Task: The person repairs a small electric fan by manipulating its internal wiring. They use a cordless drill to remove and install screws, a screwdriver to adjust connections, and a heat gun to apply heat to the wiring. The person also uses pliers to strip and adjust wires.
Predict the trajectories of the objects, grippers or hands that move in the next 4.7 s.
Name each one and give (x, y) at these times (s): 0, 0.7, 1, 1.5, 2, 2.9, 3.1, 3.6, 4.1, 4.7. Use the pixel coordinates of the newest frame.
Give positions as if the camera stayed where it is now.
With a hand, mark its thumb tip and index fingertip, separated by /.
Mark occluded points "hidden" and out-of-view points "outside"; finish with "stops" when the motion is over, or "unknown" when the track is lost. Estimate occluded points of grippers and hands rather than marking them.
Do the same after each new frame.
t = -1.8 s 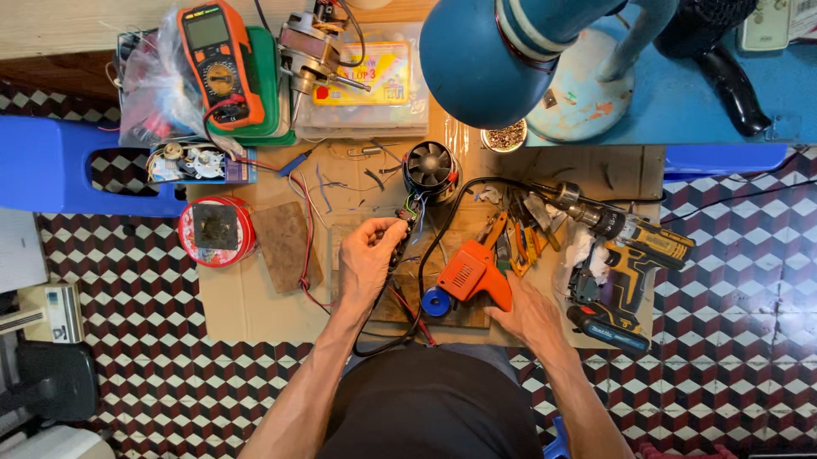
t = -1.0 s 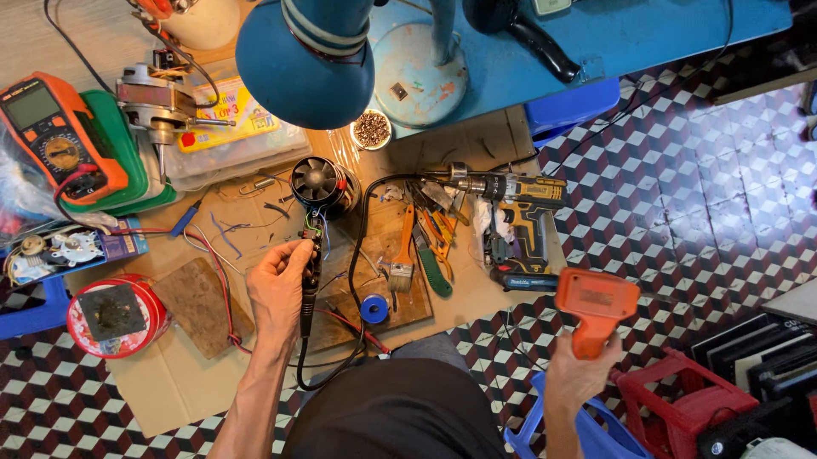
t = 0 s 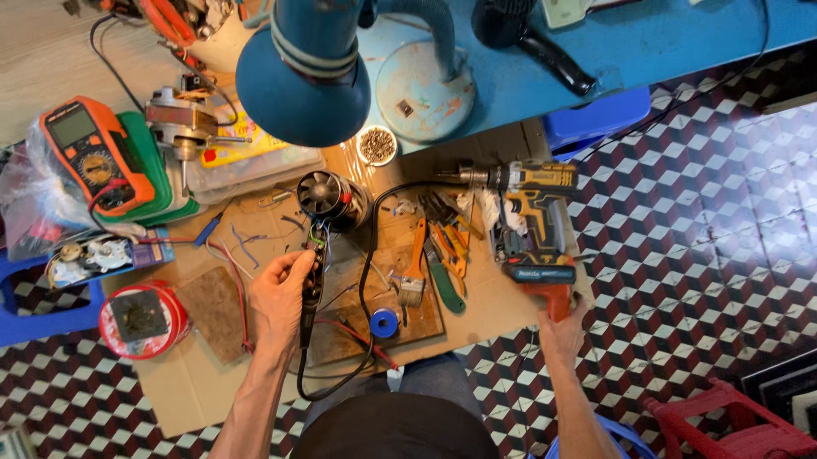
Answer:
black electric fan assembly with wiring and cord: (323, 219) (320, 212) (318, 209) (332, 192) (345, 198) (344, 210) (344, 208) (345, 209) (336, 195) (331, 196)
orange-handled long-nose pliers: hidden hidden hidden hidden hidden (458, 242) (458, 242) (460, 241) (406, 248) (383, 247)
orange-handled paintbrush: (414, 266) (414, 266) (414, 266) (414, 266) (421, 249) (482, 231) stops
left hand: (308, 255)/(311, 256) (308, 246)/(311, 246) (303, 245)/(308, 242) (338, 222)/(338, 224) (345, 231)/(349, 230) (341, 248)/(345, 246) (338, 249)/(343, 247) (339, 246)/(344, 245) (333, 233)/(334, 228) (336, 236)/(335, 235)
right hand: (539, 309)/(580, 294) (446, 286)/(460, 262) (393, 306)/(398, 297) (374, 366)/(365, 342) (422, 237)/(450, 226) (474, 262)/(483, 243) (445, 282)/(458, 257) (458, 257)/(460, 247) (412, 262)/(386, 261) (387, 260)/(390, 261)

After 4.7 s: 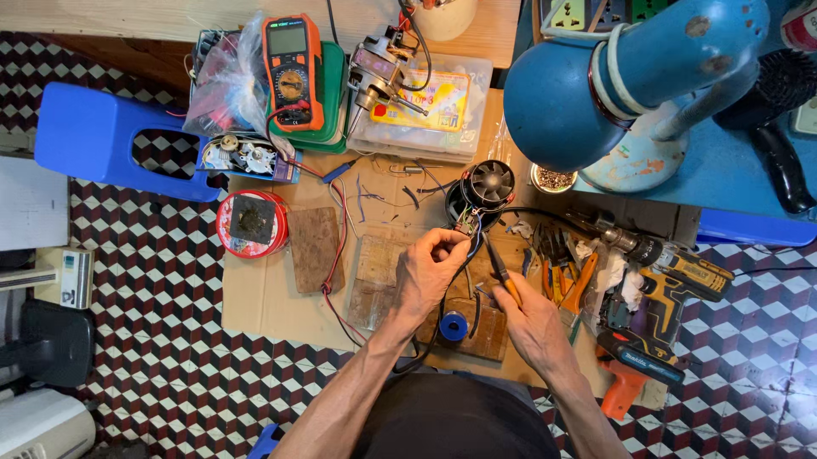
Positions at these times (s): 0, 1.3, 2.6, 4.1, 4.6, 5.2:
orange-handled long-nose pliers: (503, 275) (493, 275) (494, 252) (485, 248) stops
left hand: (465, 246)/(462, 243) (465, 242)/(463, 238) (456, 240)/(450, 238) (456, 241)/(453, 242) (453, 240)/(447, 237) (442, 241)/(427, 228)
right hand: (499, 288)/(496, 287) (488, 287)/(481, 298) (486, 255)/(476, 245) (476, 256)/(465, 248) (472, 258)/(461, 250) (470, 258)/(459, 249)

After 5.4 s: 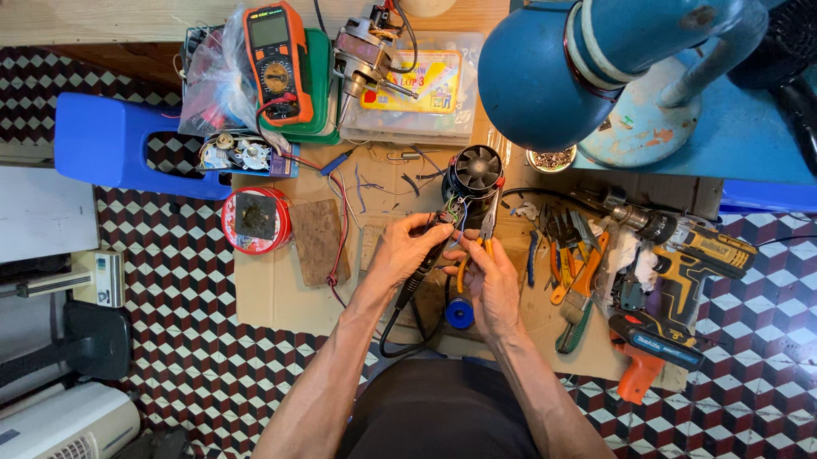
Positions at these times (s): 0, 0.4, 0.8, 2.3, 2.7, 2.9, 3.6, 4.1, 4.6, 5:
orange soldering gun: (640, 371) (640, 371) (640, 371) (637, 236) (619, 226) (615, 231) (611, 235) (582, 296) (563, 291) (556, 286)
orange-handled long-nose pliers: (485, 233) (549, 274) (552, 269) (552, 269) (552, 269) (552, 269) (552, 269) hidden hidden hidden
left hand: (446, 229)/(445, 221) (447, 237)/(454, 228) (444, 242)/(450, 237) (453, 223)/(462, 205) (452, 225)/(457, 204) (451, 227)/(458, 206) (450, 228)/(454, 206) (448, 235)/(452, 212) stops
right hand: (477, 243)/(465, 233) (533, 280)/(536, 275) (655, 385)/(638, 377) (580, 247)/(597, 239) (579, 256)/(603, 231) (578, 258)/(602, 237) (581, 257)/(591, 234) (526, 303)/(534, 289) (512, 304)/(520, 298) (506, 298)/(520, 276)

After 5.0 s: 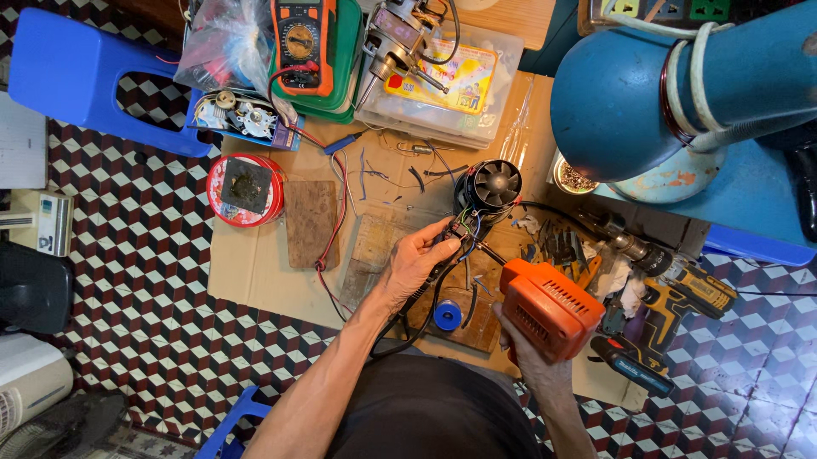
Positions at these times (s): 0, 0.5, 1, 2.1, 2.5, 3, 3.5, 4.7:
orange soldering gun: (549, 307) (550, 306) (551, 305) (554, 304) (554, 306) (555, 310) (567, 325) (556, 332)
right hand: (500, 313)/(516, 293) (499, 317)/(506, 311) (501, 314)/(509, 313) (504, 315)/(510, 315) (503, 317)/(511, 313) (505, 315)/(508, 317) (517, 322)/(534, 300) (500, 330)/(508, 315)

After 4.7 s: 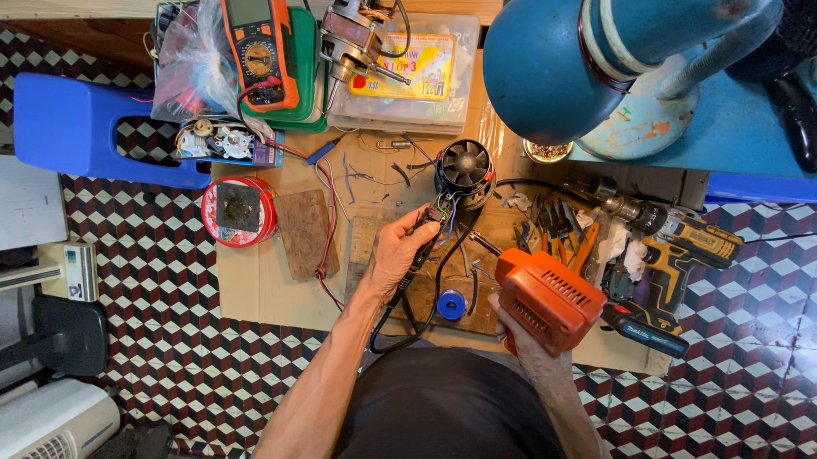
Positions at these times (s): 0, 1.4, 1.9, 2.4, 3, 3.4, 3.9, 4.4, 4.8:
orange soldering gun: (548, 297) (641, 359) (632, 364) stops
black electric fan assembly with wiring and cord: (454, 191) (448, 195) (473, 180) (487, 178) (487, 184) stops
left hand: (435, 226)/(442, 210) (432, 229)/(439, 218) (463, 219)/(464, 198) (477, 206)/(484, 196) (479, 215)/(480, 202) (480, 220)/(483, 206) stops
right hand: (498, 306)/(505, 290) (626, 354)/(666, 358) (548, 328)/(552, 320) (482, 245)/(494, 234) (484, 229)/(494, 227) (482, 240)/(492, 237) stops

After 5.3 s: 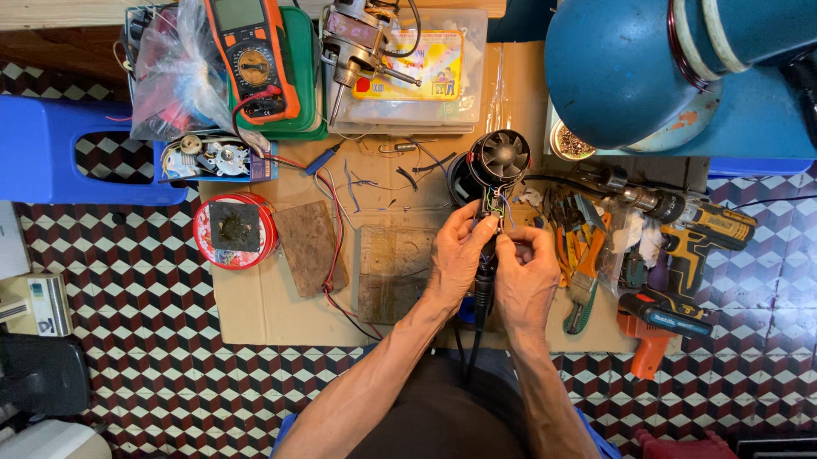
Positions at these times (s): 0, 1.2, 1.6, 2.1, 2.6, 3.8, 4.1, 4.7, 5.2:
black electric fan assembly with wiring and cord: (494, 187) (485, 192) (479, 194) (473, 194) (473, 191) (485, 189) (480, 189) (477, 189) (469, 190)
left hand: (490, 221)/(487, 203) (479, 223)/(480, 207) (471, 227)/(473, 211) (472, 248)/(457, 208) (470, 246)/(454, 207) (483, 244)/(469, 200) (465, 239)/(465, 206) (460, 238)/(449, 239) (447, 246)/(441, 238)
right hand: (504, 235)/(511, 234) (496, 242)/(495, 239) (493, 247)/(487, 240) (484, 244)/(479, 238) (487, 233)/(479, 231) (495, 226)/(498, 232) (488, 223)/(490, 231) (485, 222)/(485, 228) (477, 221)/(475, 227)

